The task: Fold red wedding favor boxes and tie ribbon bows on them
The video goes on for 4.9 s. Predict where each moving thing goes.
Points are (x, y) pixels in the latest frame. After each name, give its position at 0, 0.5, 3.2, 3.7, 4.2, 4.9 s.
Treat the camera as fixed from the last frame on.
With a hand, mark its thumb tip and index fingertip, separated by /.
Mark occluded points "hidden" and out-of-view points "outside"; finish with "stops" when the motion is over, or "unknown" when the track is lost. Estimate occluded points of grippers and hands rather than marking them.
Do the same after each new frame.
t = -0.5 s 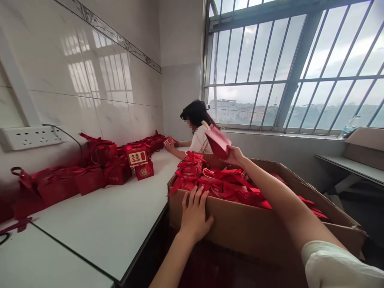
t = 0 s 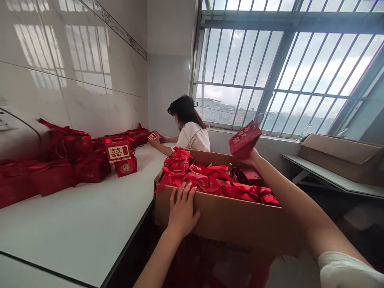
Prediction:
red favor box with gold loop handle: (245, 140) (188, 160) hidden hidden hidden hidden
right hand: (237, 141)/(232, 144) (194, 148)/(194, 142) unknown

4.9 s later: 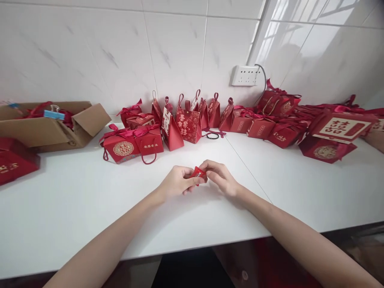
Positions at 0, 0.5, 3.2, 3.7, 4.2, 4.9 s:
left hand: (206, 178)/(198, 185) (196, 163)/(194, 177) (202, 187)/(197, 192) (195, 182)/(195, 191) (198, 180)/(193, 190) (200, 180)/(193, 189)
right hand: (201, 173)/(200, 176) (203, 162)/(210, 172) unknown

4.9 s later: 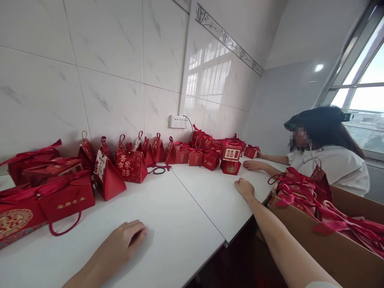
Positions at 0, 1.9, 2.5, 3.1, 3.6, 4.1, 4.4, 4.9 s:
small red wrapped candy: hidden hidden hidden hidden (237, 173) (136, 210) stops
left hand: (147, 228)/(140, 244) (148, 231)/(144, 242) (148, 231)/(142, 245) (148, 230)/(142, 244) (148, 230)/(145, 242) (137, 213)/(138, 219) (133, 208)/(130, 221) (133, 212)/(135, 218)

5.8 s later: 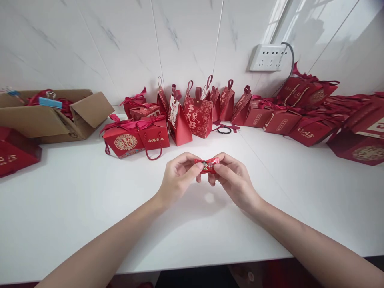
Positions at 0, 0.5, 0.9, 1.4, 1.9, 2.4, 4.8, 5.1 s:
small red wrapped candy: (208, 166) (207, 167) (203, 164) (206, 166) (213, 183) (216, 192) hidden hidden
left hand: (203, 164)/(203, 167) (211, 179)/(209, 164) (211, 173)/(203, 165) (209, 165)/(206, 162) (223, 196)/(220, 194) (220, 197)/(229, 208) (4, 167)/outside (164, 137)/(165, 121)
right hand: (213, 163)/(215, 169) (212, 163)/(219, 174) (211, 160)/(210, 165) (211, 158)/(213, 170) (203, 167)/(212, 176) (201, 174)/(210, 184) (205, 167)/(204, 176) (205, 167)/(205, 176)

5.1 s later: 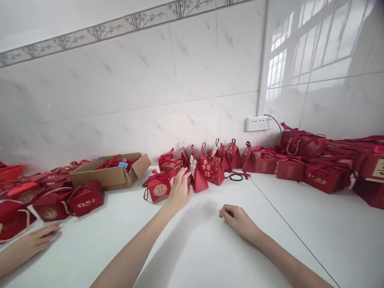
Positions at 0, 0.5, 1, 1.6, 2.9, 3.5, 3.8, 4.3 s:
red triangular favor box with wedding couple picture: (197, 174) (198, 172) (217, 218) (218, 218) (217, 218) (219, 220) stops
left hand: (189, 185)/(190, 173) (191, 162)/(192, 164) (203, 201)/(203, 205) (204, 200)/(201, 208) (219, 197)/(219, 197) (215, 199)/(214, 202) stops
right hand: (221, 211)/(222, 221) (223, 205)/(223, 214) (228, 194)/(228, 188) (213, 189)/(214, 193) (218, 198)/(220, 202) (218, 198)/(219, 201) (220, 199)/(218, 200) (222, 199)/(218, 201)

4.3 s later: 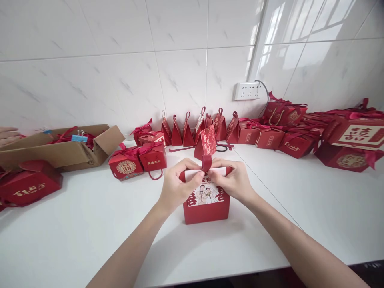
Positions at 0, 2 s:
red triangular favor box with wedding couple picture: (206, 197) (198, 157)
left hand: (203, 172)/(202, 174) (188, 161)/(184, 156)
right hand: (209, 171)/(205, 173) (219, 154)/(220, 157)

